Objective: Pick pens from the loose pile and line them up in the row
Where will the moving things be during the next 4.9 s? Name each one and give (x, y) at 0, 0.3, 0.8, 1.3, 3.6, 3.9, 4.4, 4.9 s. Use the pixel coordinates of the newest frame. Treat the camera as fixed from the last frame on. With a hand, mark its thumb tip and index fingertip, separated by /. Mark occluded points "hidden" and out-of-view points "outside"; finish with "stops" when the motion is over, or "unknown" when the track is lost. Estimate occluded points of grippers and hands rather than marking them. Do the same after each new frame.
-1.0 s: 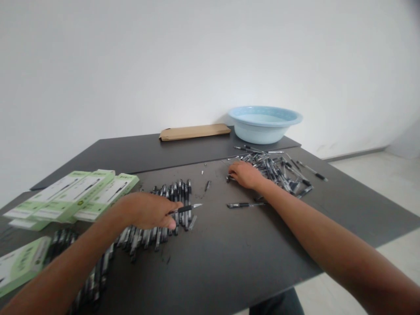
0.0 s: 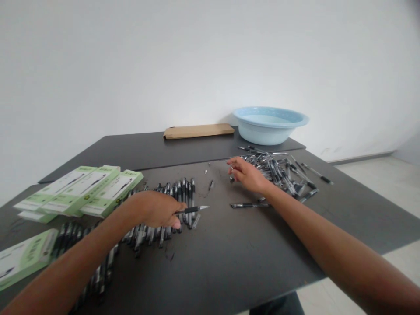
clear pen cap with black clip: (232, 177) (234, 171) (231, 176) (214, 198) (212, 201) stops
right hand: (232, 171)/(228, 165) (234, 168)/(231, 166) (232, 175)/(230, 171) (217, 202)/(212, 198) (218, 205)/(211, 199) stops

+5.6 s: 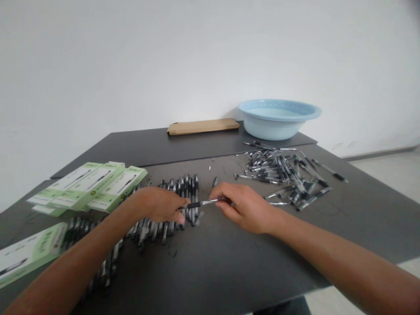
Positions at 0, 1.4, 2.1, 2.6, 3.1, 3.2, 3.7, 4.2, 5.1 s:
clear pen cap with black clip: (214, 200) (217, 192) (224, 185) (231, 180) stops
clear pen cap with black clip: hidden hidden hidden hidden hidden hidden (248, 155) (236, 155) (212, 196)
right hand: (220, 206)/(213, 204) (223, 194)/(218, 191) (228, 189)/(225, 189) (233, 183)/(231, 181) (231, 181)/(229, 176) (235, 173)/(234, 167) (248, 157)/(252, 156) (236, 158)/(237, 154) (217, 201)/(213, 200)

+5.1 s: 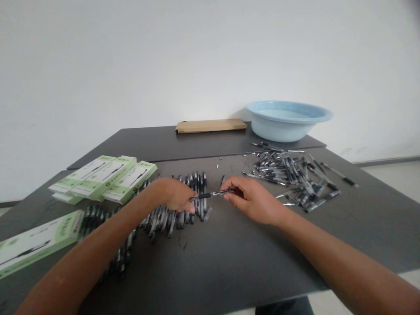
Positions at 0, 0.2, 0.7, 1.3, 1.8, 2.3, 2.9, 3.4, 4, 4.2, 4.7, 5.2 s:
black gel pen: (201, 196) (202, 197) (204, 198) (203, 199) (202, 201) (204, 201) (209, 198) (221, 187) (220, 184) (221, 185) (224, 177) (224, 174)
clear pen cap with black clip: (223, 192) (220, 194) (220, 194) (218, 196) (217, 198) (219, 198) (222, 194) (234, 181) (233, 177) (234, 177) (238, 172) (239, 167)
left hand: (192, 211)/(192, 208) (192, 212)/(194, 209) (194, 214)/(195, 203) (192, 214)/(196, 200) (188, 214)/(193, 202) unknown
right hand: (228, 197)/(224, 195) (225, 198)/(221, 197) (221, 200)/(218, 198) (219, 201)/(217, 200) (218, 202)/(217, 201) (222, 204)/(218, 201) (221, 200)/(216, 198) (232, 187)/(226, 184) (234, 181)/(228, 179) (234, 180)/(229, 177) (239, 175)/(231, 173) (240, 168)/(240, 166)

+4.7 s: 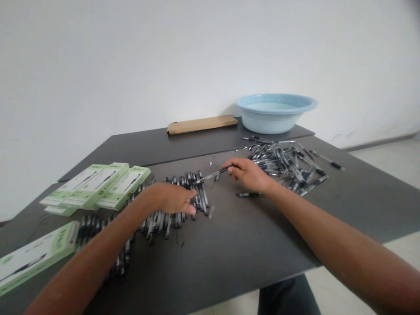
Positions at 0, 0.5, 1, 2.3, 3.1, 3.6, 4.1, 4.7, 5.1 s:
black gel pen: (216, 173) (216, 170) (215, 173) (203, 190) stops
clear pen cap with black clip: (230, 167) (231, 163) (231, 162) (201, 176) stops
transparent pen cap: (211, 212) (211, 212) (211, 212) (211, 212) (211, 212) (223, 190) (233, 173) stops
clear pen with black grip: (255, 194) (255, 194) (255, 194) (255, 194) (255, 194) (255, 194) (260, 186) (262, 181) (261, 180)
left hand: (195, 212)/(196, 194) (186, 205)/(187, 186) (180, 201)/(183, 181) (174, 202)/(180, 178) (180, 203)/(183, 182) (181, 205)/(183, 184) (181, 205)/(185, 188) stops
right hand: (230, 170)/(223, 169) (229, 163)/(230, 161) (230, 162)/(228, 159) (204, 163)/(207, 170) (212, 192)/(217, 189) (220, 204)/(222, 199) (244, 176)/(241, 173) (264, 181)/(266, 179) (261, 179)/(263, 177)

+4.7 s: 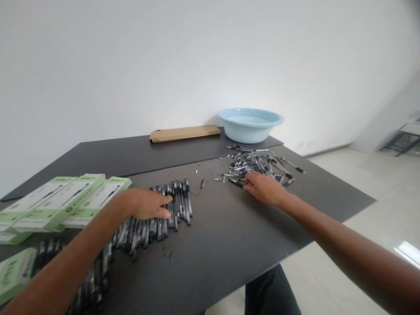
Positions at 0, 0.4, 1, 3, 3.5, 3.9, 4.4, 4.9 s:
pen barrel with black grip: hidden hidden (273, 168) (172, 206) (170, 199) (170, 201) (170, 203) (176, 208)
right hand: (245, 186)/(246, 185) (242, 185)/(244, 183) (270, 167)/(270, 169) (173, 209)/(172, 206) (233, 156)/(231, 155) (258, 157)/(259, 159) (252, 165)/(256, 163) (253, 166)/(256, 166)

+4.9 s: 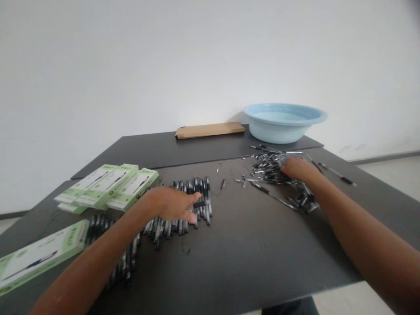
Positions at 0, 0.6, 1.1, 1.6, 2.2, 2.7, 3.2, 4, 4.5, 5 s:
thin ink refill: hidden (287, 160) (280, 153) (237, 169) (231, 173) (225, 182) (223, 182) (222, 186) (217, 191) (215, 191)
left hand: (195, 220)/(200, 193) (195, 221)/(199, 197) (195, 219)/(197, 198) (191, 214)/(189, 212) (192, 213)/(184, 219) stops
right hand: (282, 169)/(286, 170) (284, 162)/(290, 168) (282, 155)/(279, 160) (242, 172)/(238, 172) (238, 169)/(233, 171) (234, 172)/(228, 177) (233, 172)/(229, 177) (233, 180)/(225, 184) (221, 193)/(214, 190) (218, 201)/(213, 190)

